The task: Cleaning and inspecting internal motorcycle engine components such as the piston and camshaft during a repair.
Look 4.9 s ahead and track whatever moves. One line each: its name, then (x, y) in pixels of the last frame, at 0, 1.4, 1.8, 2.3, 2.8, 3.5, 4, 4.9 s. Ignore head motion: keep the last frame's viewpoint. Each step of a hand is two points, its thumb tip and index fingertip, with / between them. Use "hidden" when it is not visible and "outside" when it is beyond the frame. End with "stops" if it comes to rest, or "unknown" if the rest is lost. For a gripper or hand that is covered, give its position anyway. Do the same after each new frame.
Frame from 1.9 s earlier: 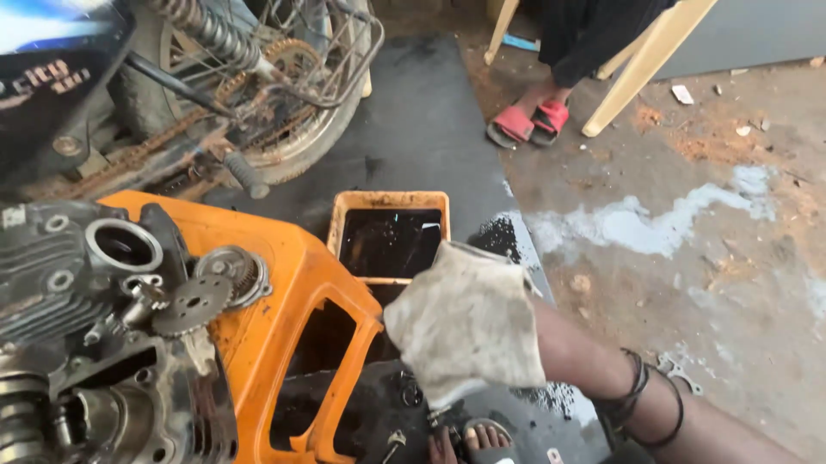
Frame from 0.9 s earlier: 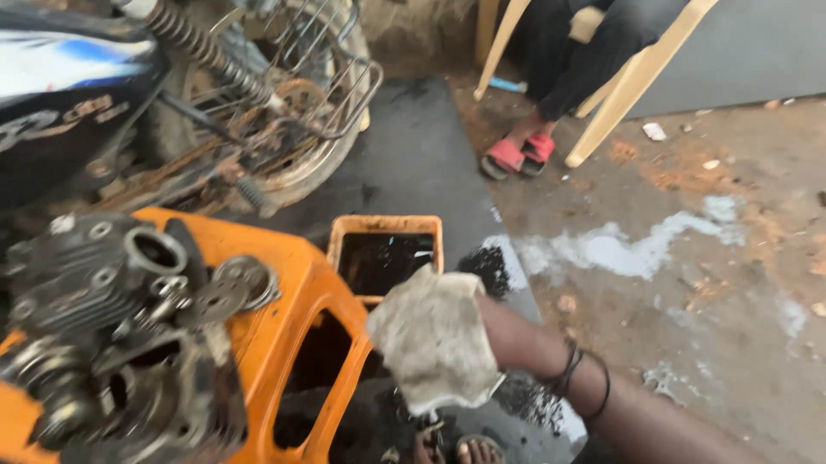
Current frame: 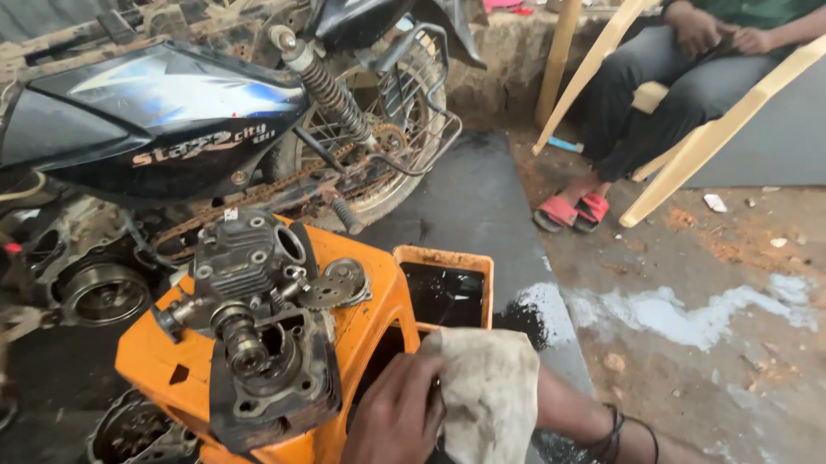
dirty off-white rag: (488, 389) (506, 390) (526, 365) (522, 407) (531, 406) (518, 363) (470, 388) (462, 378)
metal rocker arm with roller: hidden (434, 377) (442, 380) (433, 388) (445, 392) (390, 374) (405, 378) (393, 360)
left hand: (437, 394)/(439, 366) (425, 396)/(410, 368) (452, 402)/(428, 350) (433, 396)/(424, 361) (452, 414)/(443, 364) (397, 377)/(399, 363) (428, 387)/(395, 345) (399, 372)/(416, 355)
right hand: (471, 405)/(456, 362) (436, 344)/(407, 295) (494, 399)/(469, 346) (516, 431)/(494, 398) outside/(476, 372) (489, 371)/(481, 332) (472, 371)/(453, 349) (457, 342)/(419, 338)

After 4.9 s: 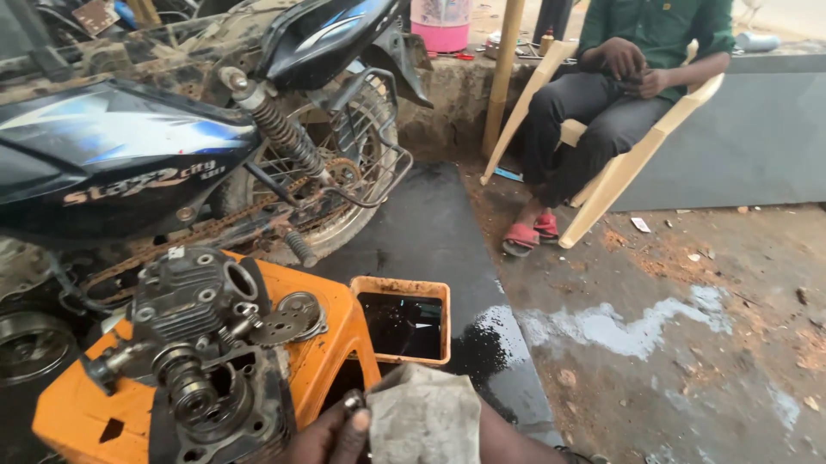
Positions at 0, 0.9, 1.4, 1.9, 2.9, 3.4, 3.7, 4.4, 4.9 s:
dirty off-white rag: (426, 418) (489, 381) (477, 439) (480, 427) (490, 372) (474, 414) (478, 410) (463, 422) (464, 404)
metal rocker arm with roller: (354, 403) (371, 442) outside (400, 447) (411, 427) (419, 448) (418, 448) (397, 442) (426, 447)
left hand: (362, 415)/(380, 392) (395, 459)/(390, 416) outside/(408, 432) outside/(385, 428) (399, 458)/(392, 410) outside/(409, 429) outside/(408, 425) (403, 462)/(386, 422) outside/(415, 423)
right hand: (418, 380)/(380, 378) (490, 428)/(480, 380) outside/(447, 409) (457, 455)/(451, 401) (468, 373)/(466, 349) outside/(462, 405) (475, 456)/(463, 394) outside/(448, 399) (436, 435)/(434, 393)

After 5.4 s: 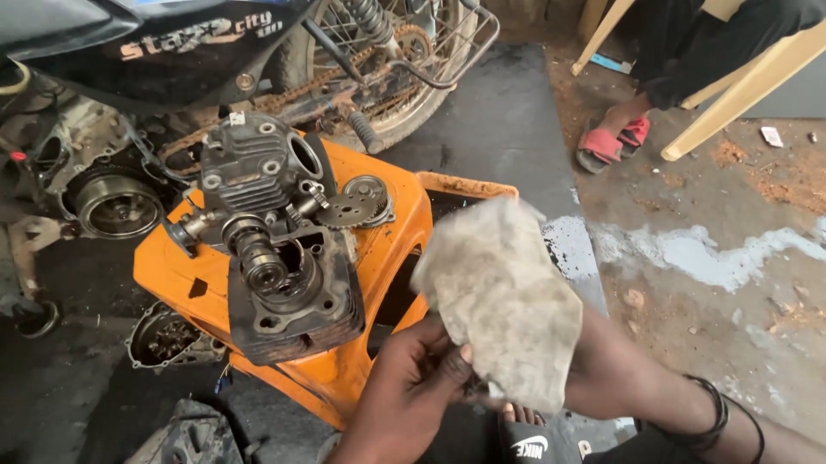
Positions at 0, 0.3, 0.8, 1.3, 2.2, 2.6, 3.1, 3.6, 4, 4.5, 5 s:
dirty off-white rag: (501, 296) (528, 322) (527, 334) (531, 343) (652, 279) (547, 338) hidden hidden hidden hidden hidden
metal rocker arm with roller: (472, 384) (473, 370) (473, 346) (477, 340) (450, 298) (457, 281) (443, 284) (457, 296) (453, 285) (461, 311) (449, 299)
left hand: (472, 349)/(489, 323) (484, 355)/(479, 368) (479, 374)/(458, 288) (493, 365)/(471, 300) (448, 323)/(434, 273) (448, 310)/(432, 265) (444, 308)/(427, 265) (460, 315)/(447, 276) (456, 305)/(447, 271) (451, 329)/(460, 293) (443, 311)/(453, 279)
right hand: (504, 394)/(495, 312) (516, 371)/(505, 322) (508, 383)/(496, 329) (505, 366)/(491, 322) (632, 316)/(628, 268) (581, 386)/(558, 332) unknown

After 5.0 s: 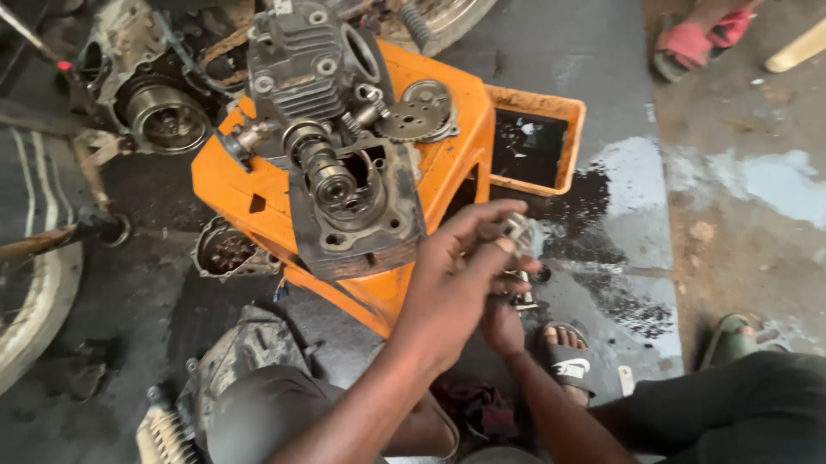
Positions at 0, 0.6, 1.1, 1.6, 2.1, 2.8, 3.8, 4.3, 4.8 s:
dirty off-white rag: hidden hidden hidden hidden (620, 349) (565, 346) (588, 327) (577, 335) (574, 327)
metal rocker arm with roller: (516, 232) (465, 252) (446, 242) (442, 245) (502, 291) (507, 281) (535, 309) (523, 299) (511, 289)
left hand: (509, 245)/(521, 210) (520, 240)/(511, 241) (495, 225)/(507, 247) (488, 217)/(505, 245) (544, 264)/(539, 271) (551, 263)/(542, 273) (582, 296)/(557, 288) (571, 293)/(559, 295) (559, 280)/(547, 282)
right hand: (484, 311)/(485, 303) (553, 252)/(549, 222) unknown

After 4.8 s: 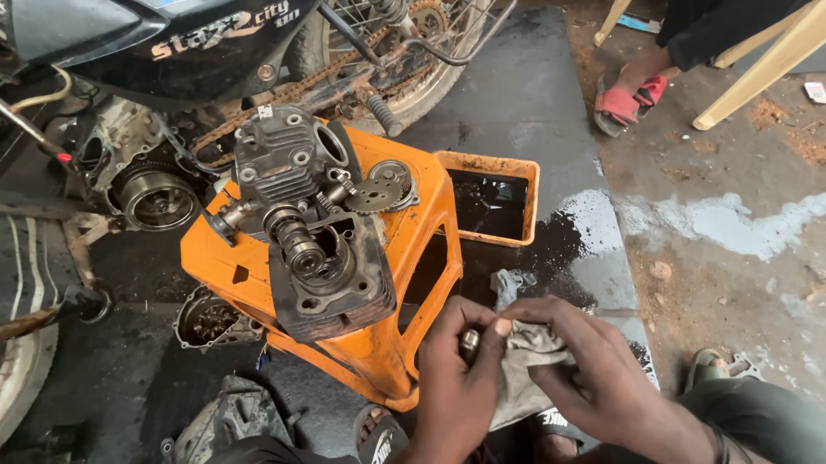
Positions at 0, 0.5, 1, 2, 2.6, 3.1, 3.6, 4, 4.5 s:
dirty off-white rag: (527, 371) (551, 394) (537, 402) (537, 384) (561, 381) (576, 375) (575, 368) (577, 346) (609, 391)
metal rocker arm with roller: (470, 340) (494, 372) (489, 359) (482, 350) (464, 341) (515, 393) (516, 395) (458, 340) (423, 317)
short steel rocker shaft: hidden hidden hidden hidden (520, 345) (526, 335) (527, 337) (529, 319) (486, 301)
left hand: (509, 329)/(501, 331) (535, 351)/(521, 361) (525, 337)/(519, 350) (514, 330)/(507, 339) (514, 326)/(509, 334) (564, 378)/(554, 344) (563, 379)/(551, 353) (508, 326)/(502, 325) (463, 296)/(466, 285)
right hand: (538, 366)/(521, 312) (556, 363)/(559, 340) (529, 402)/(536, 373) (540, 369)/(541, 324) (578, 360)/(545, 322) (571, 344)/(566, 306) (587, 333)/(569, 284) (601, 324)/(573, 271) (604, 361)/(553, 323)

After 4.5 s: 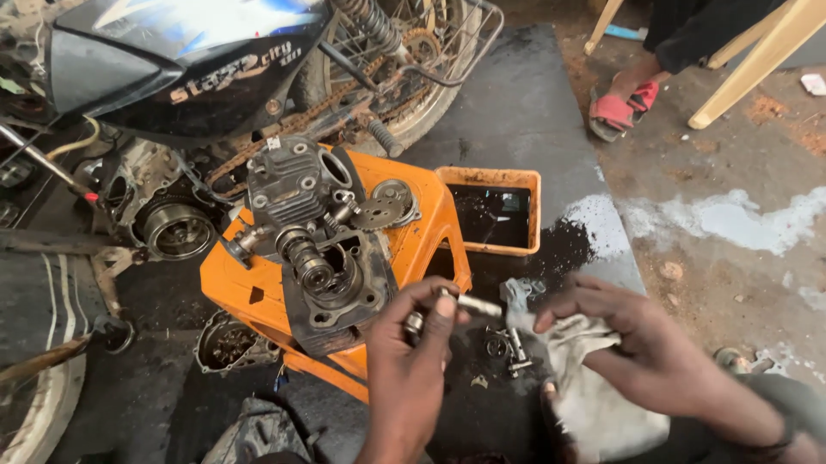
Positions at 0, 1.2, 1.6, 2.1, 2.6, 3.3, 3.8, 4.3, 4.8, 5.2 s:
dirty off-white rag: (596, 387) (578, 370) (580, 367) (564, 368) (546, 367) (544, 388) (517, 394) (554, 400) (545, 389) (550, 391)
metal rocker arm with roller: (416, 324) (466, 351) (474, 339) (469, 329) (472, 329) (466, 320) (470, 317) (476, 339) hidden hidden
short steel rocker shaft: (475, 305) (522, 321) (536, 320) (506, 349) (494, 341) (487, 335) (480, 383) (523, 367) (491, 324) (485, 342)
left hand: (452, 302)/(456, 292) (458, 311)/(485, 296) (463, 321)/(481, 291) (464, 321)/(471, 287) (473, 320)/(480, 293) (465, 317)/(471, 288) (462, 317)/(469, 295) (504, 327)/(506, 337) (463, 303)/(473, 312) (450, 302)/(476, 310)
right hand: (592, 359)/(540, 324) (533, 353)/(523, 316) (541, 341)/(527, 309) (539, 369)/(527, 341) (523, 374)/(509, 339) (528, 382)/(510, 347) (481, 377)/(490, 342) (516, 342)/(513, 339) (517, 346)/(504, 320) (517, 360)/(504, 338)

